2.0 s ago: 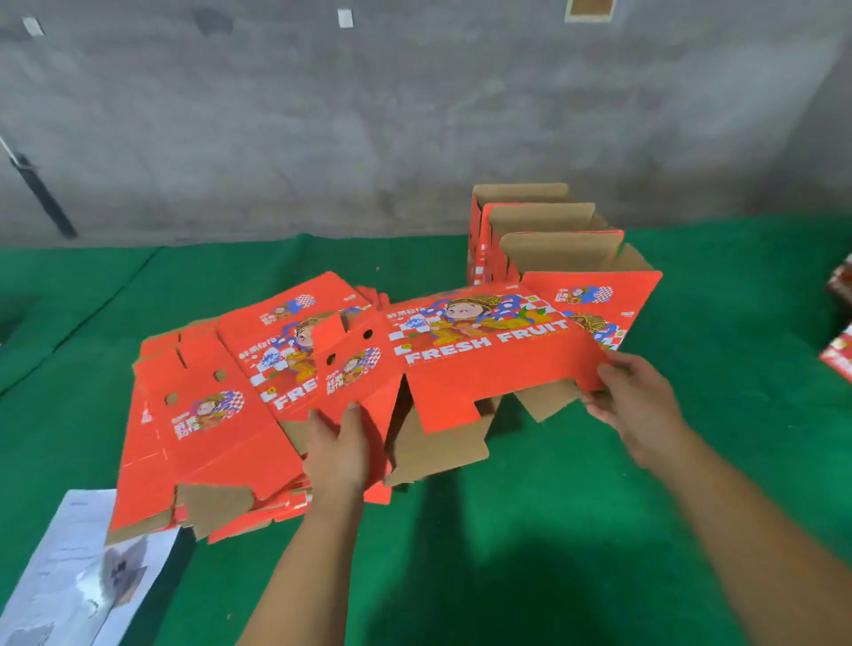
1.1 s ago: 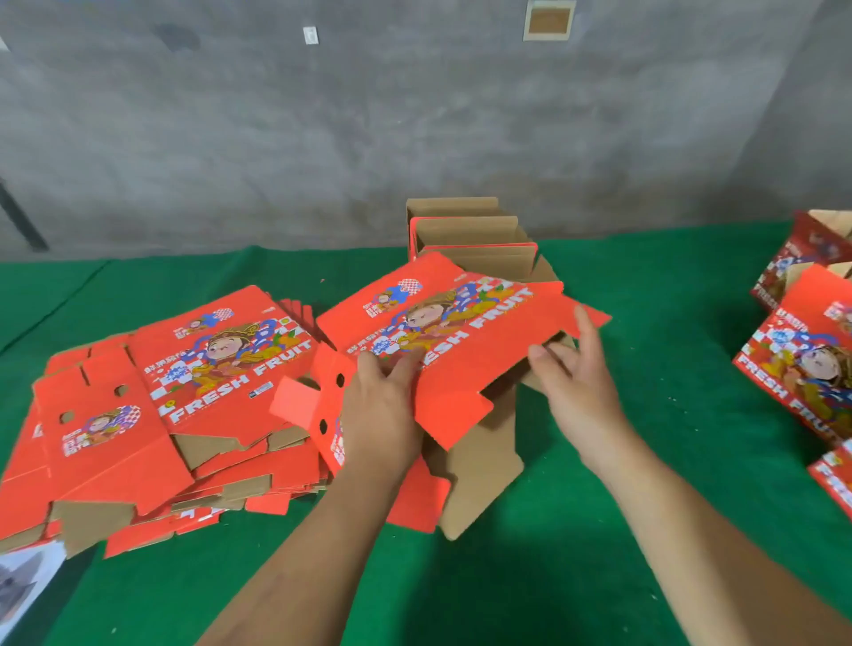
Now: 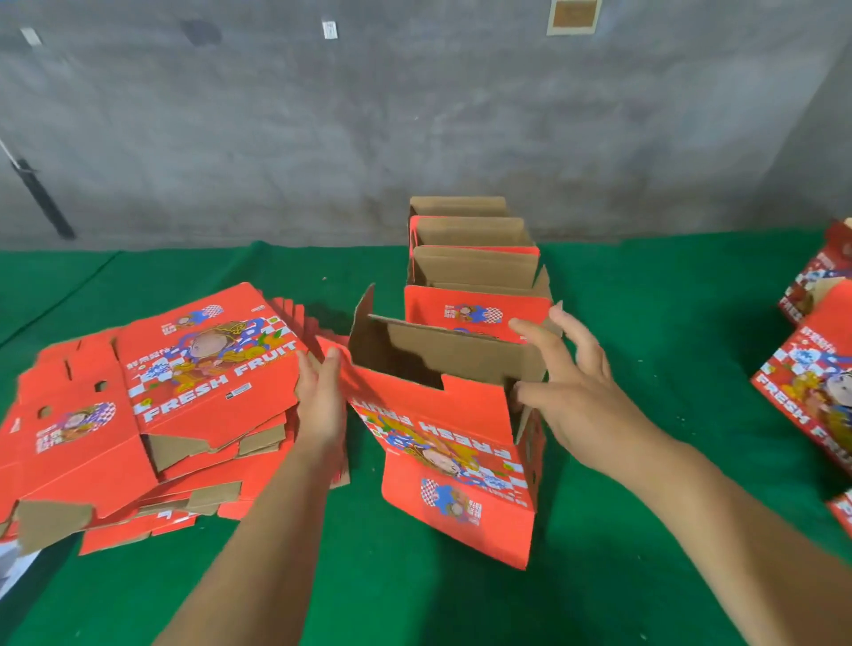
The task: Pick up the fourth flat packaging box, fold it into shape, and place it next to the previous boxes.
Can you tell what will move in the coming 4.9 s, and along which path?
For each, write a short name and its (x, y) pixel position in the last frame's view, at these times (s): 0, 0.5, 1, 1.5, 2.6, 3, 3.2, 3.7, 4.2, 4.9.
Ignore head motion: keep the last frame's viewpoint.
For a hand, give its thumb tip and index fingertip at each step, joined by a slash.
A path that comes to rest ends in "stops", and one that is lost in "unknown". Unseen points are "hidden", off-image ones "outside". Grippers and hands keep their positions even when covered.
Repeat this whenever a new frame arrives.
red Fresh Fruit cardboard box: (446, 420) (429, 454) (383, 528) (408, 472) (425, 482) (412, 479) (422, 487) (429, 470) (457, 445) (477, 352)
left hand: (340, 346)/(327, 347) (336, 368)/(360, 380) (306, 428)/(330, 418) (345, 481)/(324, 409) (384, 463)/(383, 406) (371, 430)/(393, 414) (395, 451)/(350, 398) (341, 417)/(344, 430) (386, 459)/(369, 433) (419, 380)/(410, 375)
right hand: (529, 407)/(489, 366) (608, 404)/(590, 348) (496, 483)/(540, 406) (531, 468)/(559, 413) (514, 491)/(554, 426) (517, 459)/(507, 474) (474, 472)/(523, 414) (544, 419)/(538, 426) (535, 520)/(546, 466) (523, 398)/(531, 387)

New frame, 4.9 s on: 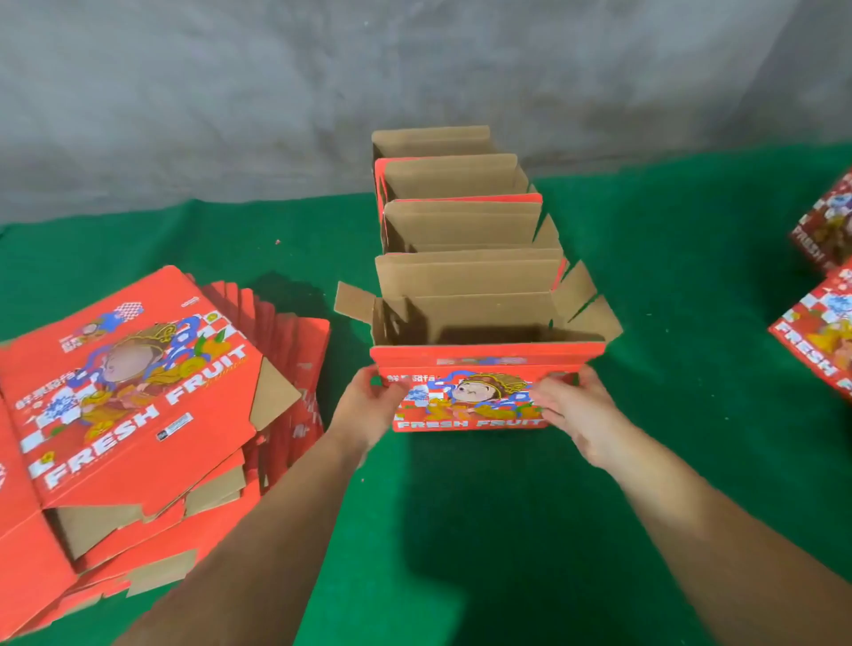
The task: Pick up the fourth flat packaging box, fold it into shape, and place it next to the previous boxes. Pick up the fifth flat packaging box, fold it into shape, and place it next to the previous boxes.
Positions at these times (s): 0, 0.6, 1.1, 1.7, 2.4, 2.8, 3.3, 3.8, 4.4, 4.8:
red Fresh Fruit cardboard box: (479, 349) (443, 387) stops
red Fresh Fruit cardboard box: (106, 420) (106, 420) (134, 425) (269, 348) (343, 298) (397, 294) (519, 429) (462, 436) (458, 455) (477, 482)
left hand: (408, 383)/(396, 375) (391, 376)/(396, 356) (237, 476)/(204, 431) (291, 442)/(284, 398) (340, 402)/(364, 422) (450, 389)/(471, 336) (395, 426)/(392, 390) (320, 447)/(341, 419) (370, 510)/(378, 463) (327, 547)/(325, 443)
right hand: (535, 393)/(545, 379) (402, 385)/(404, 357) (290, 406)/(293, 401) (440, 375)/(431, 364) (491, 365)/(553, 289) (558, 363)/(567, 272) (587, 336)/(579, 290) (615, 382)/(614, 349) (586, 450)/(597, 455) (557, 557)/(556, 448)

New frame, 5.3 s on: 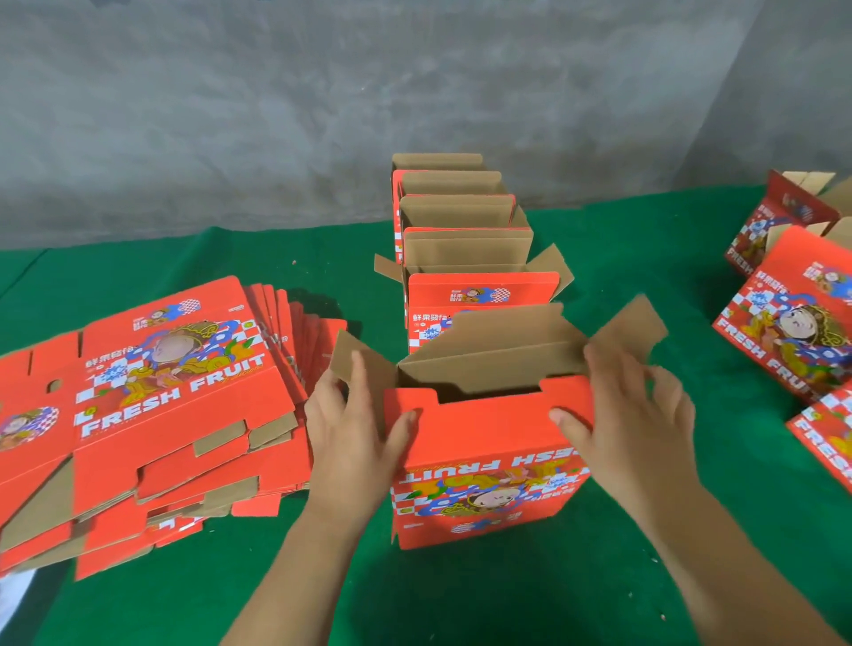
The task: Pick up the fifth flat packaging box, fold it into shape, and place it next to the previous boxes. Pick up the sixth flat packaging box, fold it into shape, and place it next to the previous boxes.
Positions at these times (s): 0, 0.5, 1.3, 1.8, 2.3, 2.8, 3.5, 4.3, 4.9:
red Fresh Fruit cardboard box: (490, 433) (495, 428) (489, 423) (496, 444) (503, 435) (479, 394) (508, 169) (516, 215) (512, 216)
red Fresh Fruit cardboard box: (133, 400) (133, 400) (133, 400) (133, 400) (133, 400) (133, 400) (133, 400) (133, 400) (160, 400)
left hand: (414, 409)/(358, 355) (407, 413)/(426, 374) (445, 366)/(416, 313) (464, 420)/(432, 355) (389, 374)/(419, 394) (409, 406)/(382, 367) (431, 197)/(395, 143) (441, 291)/(438, 291) (270, 430)/(256, 408)
right hand: (555, 407)/(593, 357) (506, 410)/(518, 327) (545, 403)/(543, 397) (520, 418)/(548, 356) (596, 326)/(584, 341) (569, 443)/(559, 385) (586, 195)/(603, 173) (479, 298)/(518, 269) (288, 417)/(281, 413)

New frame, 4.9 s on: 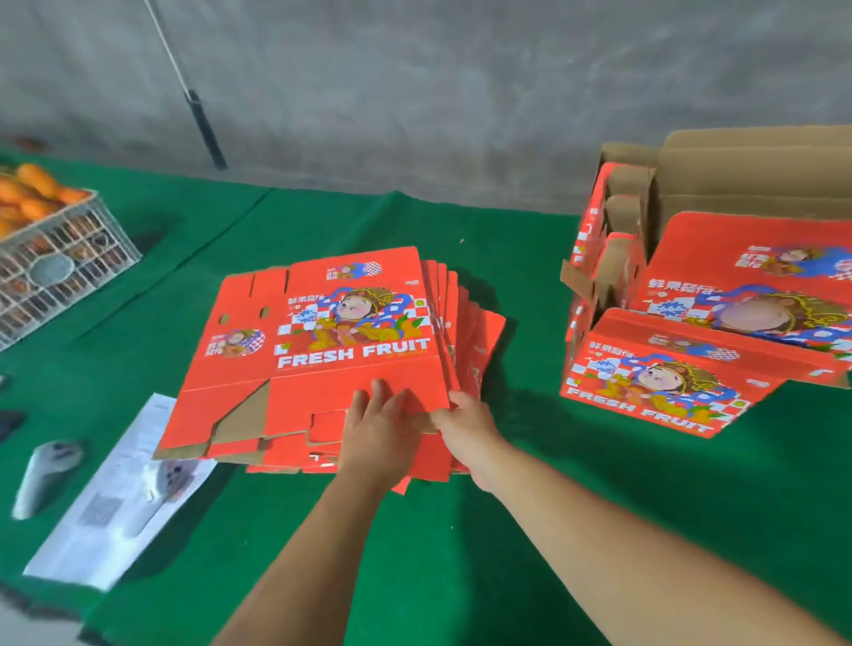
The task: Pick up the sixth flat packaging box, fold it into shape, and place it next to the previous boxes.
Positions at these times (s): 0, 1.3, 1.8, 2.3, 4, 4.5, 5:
red Fresh Fruit cardboard box: (319, 349) (490, 341) (598, 357) (602, 411) hidden (585, 438) (618, 456)
left hand: (413, 421)/(404, 393) (581, 401)/(616, 397) (715, 355)/(712, 298) (629, 457)/(614, 404) unknown
right hand: (434, 415)/(427, 407) (647, 331)/(691, 261) (623, 298)/(621, 251) (738, 528)/(733, 506) outside (784, 482)/(783, 458) outside/(848, 524)

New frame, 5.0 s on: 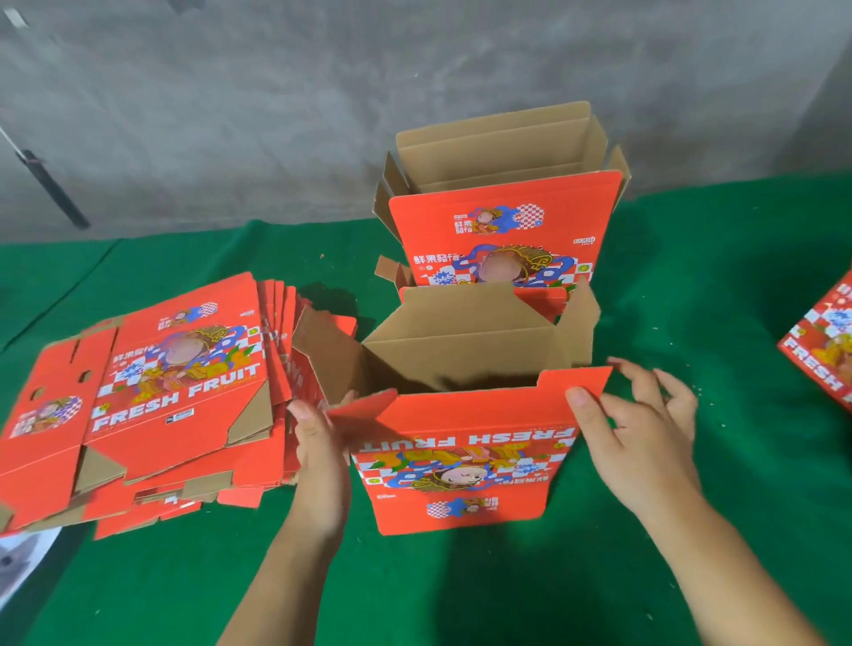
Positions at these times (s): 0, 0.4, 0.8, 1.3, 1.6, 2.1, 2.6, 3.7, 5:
red Fresh Fruit cardboard box: (459, 413) (481, 441) (475, 438) (481, 438) (471, 439) (471, 437) (470, 445) (479, 438) (654, 436)
left hand: (298, 407)/(361, 393) (370, 414)/(336, 372) (357, 421)/(316, 382) (388, 432)/(353, 367) (388, 439)/(395, 389) (440, 367)/(404, 307) (444, 413)/(403, 359) (403, 428)/(393, 400) (627, 476)/(579, 398)
right hand: (579, 390)/(569, 416) (590, 409)/(590, 377) (561, 434)/(550, 400) (582, 435)/(644, 363) (586, 452)/(571, 370) (562, 445)/(554, 402) (494, 415)/(531, 351) (580, 493)/(546, 424) (638, 494)/(779, 438)

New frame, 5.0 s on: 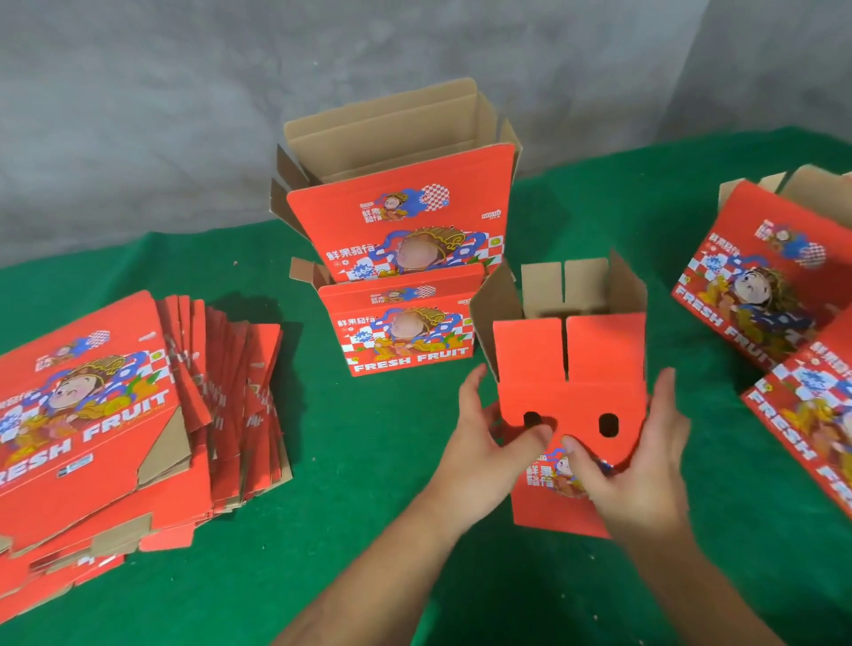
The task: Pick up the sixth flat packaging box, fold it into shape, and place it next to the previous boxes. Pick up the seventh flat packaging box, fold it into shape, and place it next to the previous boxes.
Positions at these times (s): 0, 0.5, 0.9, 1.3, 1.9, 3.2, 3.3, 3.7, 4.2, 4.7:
red Fresh Fruit cardboard box: (570, 393) (560, 365) (552, 297) (552, 272) (562, 280) stops
red Fresh Fruit cardboard box: (60, 433) (60, 433) (60, 433) (60, 433) (60, 433) (184, 402) (171, 401) (270, 402) (303, 413) (338, 409)
left hand: (548, 433)/(500, 369) (512, 358)/(510, 386) (505, 318)/(511, 309) (453, 332)/(458, 326) (239, 427)/(227, 411) (17, 502)/(63, 484) (3, 498)/(102, 465) (154, 516)/(187, 500) (257, 507)/(165, 471) (257, 495)/(198, 444)
right hand: (562, 449)/(665, 375) (548, 386)/(592, 380) (550, 297)/(576, 300) (539, 279)/(590, 294) (248, 434)/(243, 420) (297, 419)/(293, 374) (307, 416)/(285, 375) (407, 414)/(395, 383) (457, 429)/(432, 399) (496, 393)/(463, 375)

